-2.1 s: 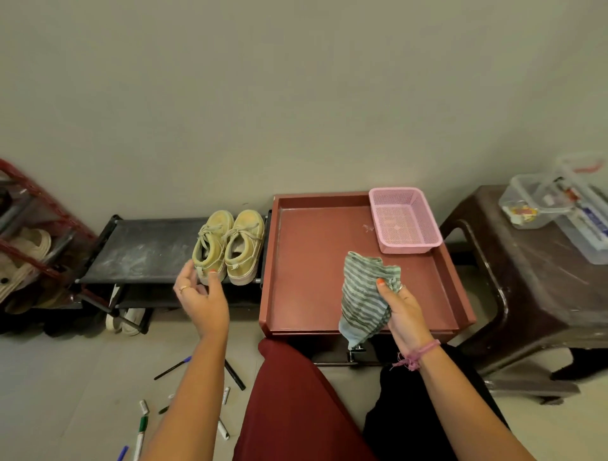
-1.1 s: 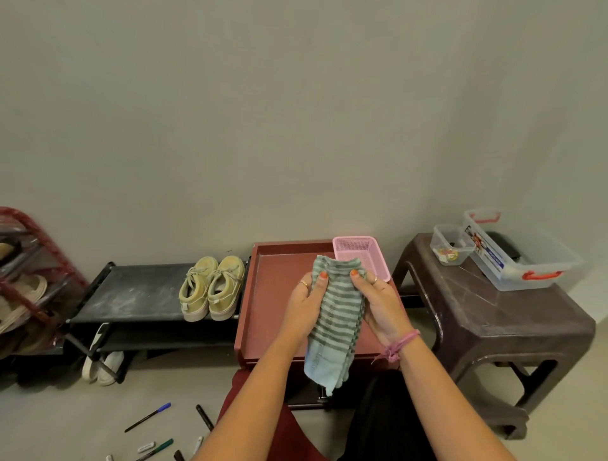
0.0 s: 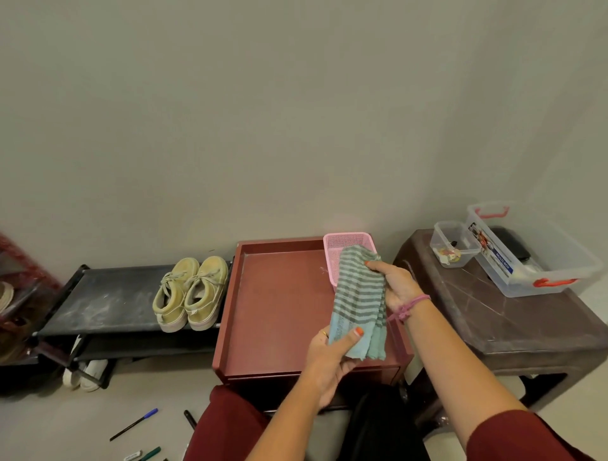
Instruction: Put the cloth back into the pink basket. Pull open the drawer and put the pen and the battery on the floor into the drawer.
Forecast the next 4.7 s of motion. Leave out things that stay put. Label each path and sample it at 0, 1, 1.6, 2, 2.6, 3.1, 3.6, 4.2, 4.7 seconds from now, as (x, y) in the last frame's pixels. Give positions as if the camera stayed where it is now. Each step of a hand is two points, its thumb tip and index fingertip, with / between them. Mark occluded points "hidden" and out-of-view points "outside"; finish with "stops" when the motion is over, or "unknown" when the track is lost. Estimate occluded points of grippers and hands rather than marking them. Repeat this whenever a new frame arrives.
green striped cloth: (360, 302) (354, 261) (347, 263) stops
left hand: (361, 331)/(357, 325) (363, 277)/(349, 268) (354, 275)/(351, 284) (370, 276)/(363, 282) (366, 284)/(360, 282) (334, 285)/(335, 283) (289, 315)/(289, 306) (271, 372)/(271, 360) (276, 401)/(275, 387)
right hand: (363, 263)/(356, 262) (359, 248)/(353, 243) (357, 249)/(354, 249) (352, 251)/(345, 242) (349, 270)/(347, 250) (350, 260)/(345, 252) (339, 293)/(332, 286) (330, 376)/(321, 371) (323, 414)/(307, 388)

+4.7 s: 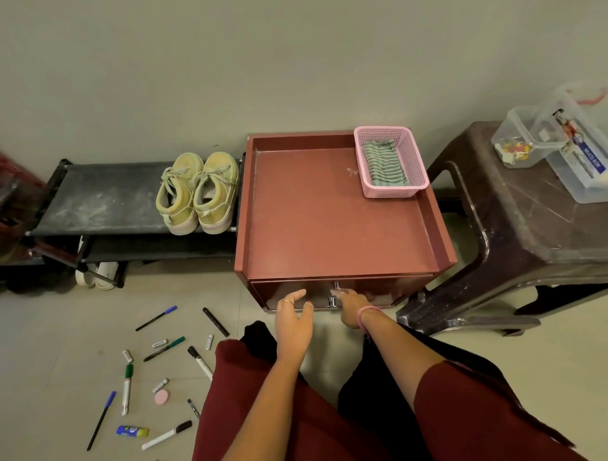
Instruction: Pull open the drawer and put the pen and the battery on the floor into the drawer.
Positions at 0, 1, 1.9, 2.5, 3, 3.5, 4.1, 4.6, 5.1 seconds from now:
red-brown drawer: (337, 288) (344, 316) (344, 303) (358, 318) stops
white marker with black cap: (200, 362) (200, 362) (200, 362) (200, 362) (200, 362) (194, 356) (175, 356) (186, 332) (194, 328)
black marker: (216, 321) (216, 321) (216, 321) (216, 321) (216, 321) (216, 321) (218, 321) (184, 323) (188, 322)
left hand: (308, 303)/(305, 290) (321, 332)/(318, 346) (321, 338)/(316, 347) (140, 354)/(146, 369) (162, 385)/(161, 385) (206, 361)/(201, 366) (183, 354)/(182, 355) (186, 331)/(186, 331) (130, 386)/(120, 389)
right hand: (351, 314)/(332, 291) (371, 337)/(368, 336) (375, 346)/(373, 355) (220, 310)/(234, 316) (204, 311)/(199, 316) (217, 312)/(209, 316) (218, 322)/(216, 322) (165, 321)/(177, 326) (176, 323)/(182, 328)

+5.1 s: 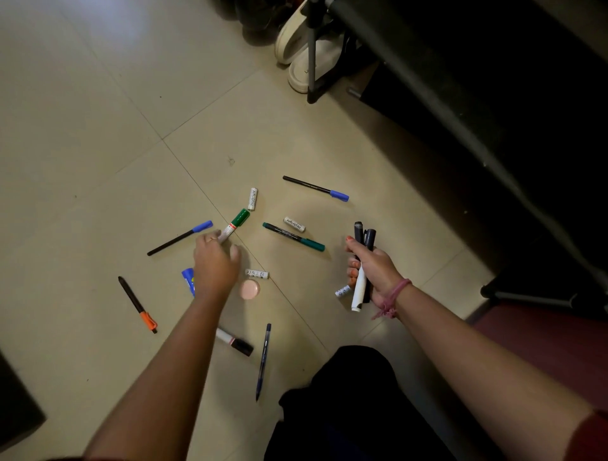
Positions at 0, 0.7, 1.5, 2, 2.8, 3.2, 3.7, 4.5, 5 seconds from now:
white marker with black cap: (362, 273) (334, 268) (350, 293) (357, 297) (384, 298) (414, 290) outside hidden hidden
black marker: (362, 257) (336, 249) hidden hidden hidden hidden hidden hidden hidden
white marker with green cap: (227, 232) (278, 242) (340, 288) (347, 293) (375, 293) (400, 283) outside hidden hidden
white marker with black cap and red band: (228, 338) (228, 338) (221, 332) (332, 286) (365, 287) (387, 278) outside hidden hidden
thin dark green pen: (294, 237) (294, 237) (294, 237) (294, 237) (292, 241) (329, 257) hidden hidden hidden
left hand: (230, 245)/(219, 232) (284, 274)/(281, 267) (234, 328)/(232, 340) (339, 294)/(335, 292) (307, 246)/(301, 254) (342, 263)/(351, 255) unknown
right hand: (345, 238)/(346, 252) (310, 235)/(315, 242) (314, 262)/(329, 272) (317, 262)/(320, 268) (355, 260)/(358, 267) (378, 247)/(378, 252) unknown

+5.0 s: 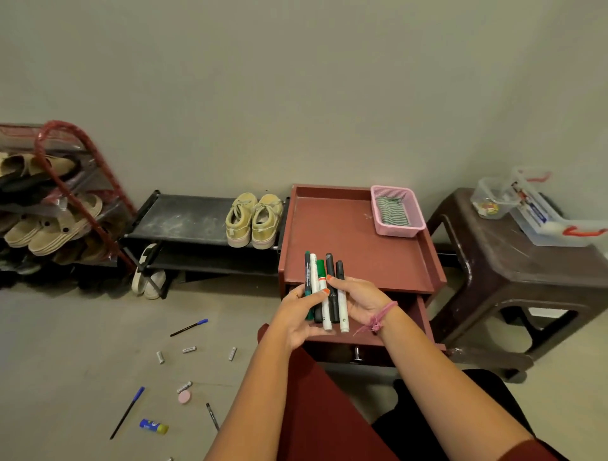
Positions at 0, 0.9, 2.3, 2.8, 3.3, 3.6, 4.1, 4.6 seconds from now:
white marker with black cap: (342, 298) (397, 334) (396, 332) (400, 332) (404, 332) (406, 333) (406, 326) (405, 318)
black marker: (333, 289) (397, 331) (396, 310) stops
white marker with green cap: (325, 296) (390, 331) (391, 312) stops
white marker with black cap and red band: (315, 286) (379, 322) (385, 307) (383, 309) stops
thin dark green pen: (308, 283) (364, 320) (376, 316) (374, 318) (375, 321) stops
left hand: (329, 295)/(326, 288) (388, 332)/(380, 329) (387, 330)/(380, 332) (384, 331)/(376, 330) (375, 330)/(369, 327) (373, 327)/(372, 327) (372, 327)/(373, 325) (373, 326)/(379, 328)
right hand: (327, 281)/(320, 282) (387, 321)/(376, 323) (391, 321)/(391, 327) (394, 327)/(393, 329) (401, 321)/(406, 314) (405, 322)/(403, 311) (403, 324)/(403, 314) (423, 308)/(422, 310)

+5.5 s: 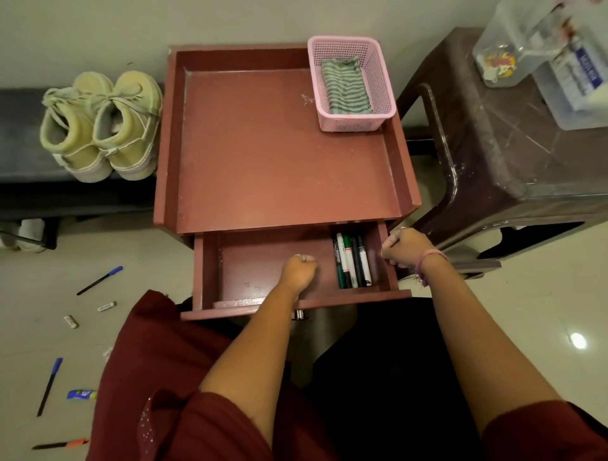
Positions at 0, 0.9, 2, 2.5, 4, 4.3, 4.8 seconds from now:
black pen with blue cap: (100, 280) (100, 280) (96, 280) (122, 277) (96, 314) (100, 312) (102, 311)
black pen with blue cap: (49, 387) (49, 387) (49, 387) (49, 387) (47, 385) (47, 456) (53, 449)
dark blue patterned pen: hidden (50, 442) (171, 370) (171, 372) (101, 321) (107, 318) (109, 317)
left hand: (311, 266)/(318, 263) outside (152, 371)/(143, 377) (153, 367)/(146, 376) (52, 388)/(55, 392) (56, 440)/(63, 448) (62, 434)/(63, 442)
right hand: (388, 254)/(385, 255) (47, 297)/(51, 298) (117, 282)/(111, 275) (135, 274)/(138, 276) (101, 318)/(102, 326) (107, 316)/(106, 324) (108, 315)/(107, 323)

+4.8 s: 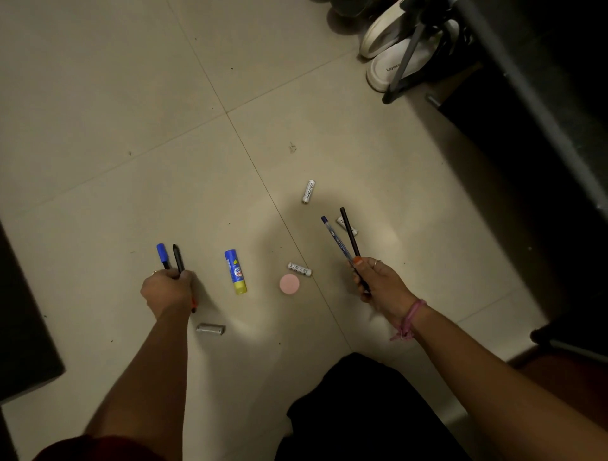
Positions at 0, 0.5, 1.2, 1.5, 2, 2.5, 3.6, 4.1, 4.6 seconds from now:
black pen with blue cap: (351, 239) (391, 240) outside hidden hidden hidden outside outside outside
black pen with blue cap: (167, 266) (233, 276) (501, 356) hidden hidden hidden outside outside outside
dark blue patterned pen: (342, 247) (373, 242) outside hidden hidden hidden outside outside outside
black pen with orange cap: (184, 276) (241, 284) outside hidden hidden hidden outside outside outside
left hand: (185, 271)/(177, 274) (237, 286)/(240, 282) (598, 426)/outside unknown
right hand: (355, 259)/(346, 267) (384, 259)/(376, 265) outside unknown

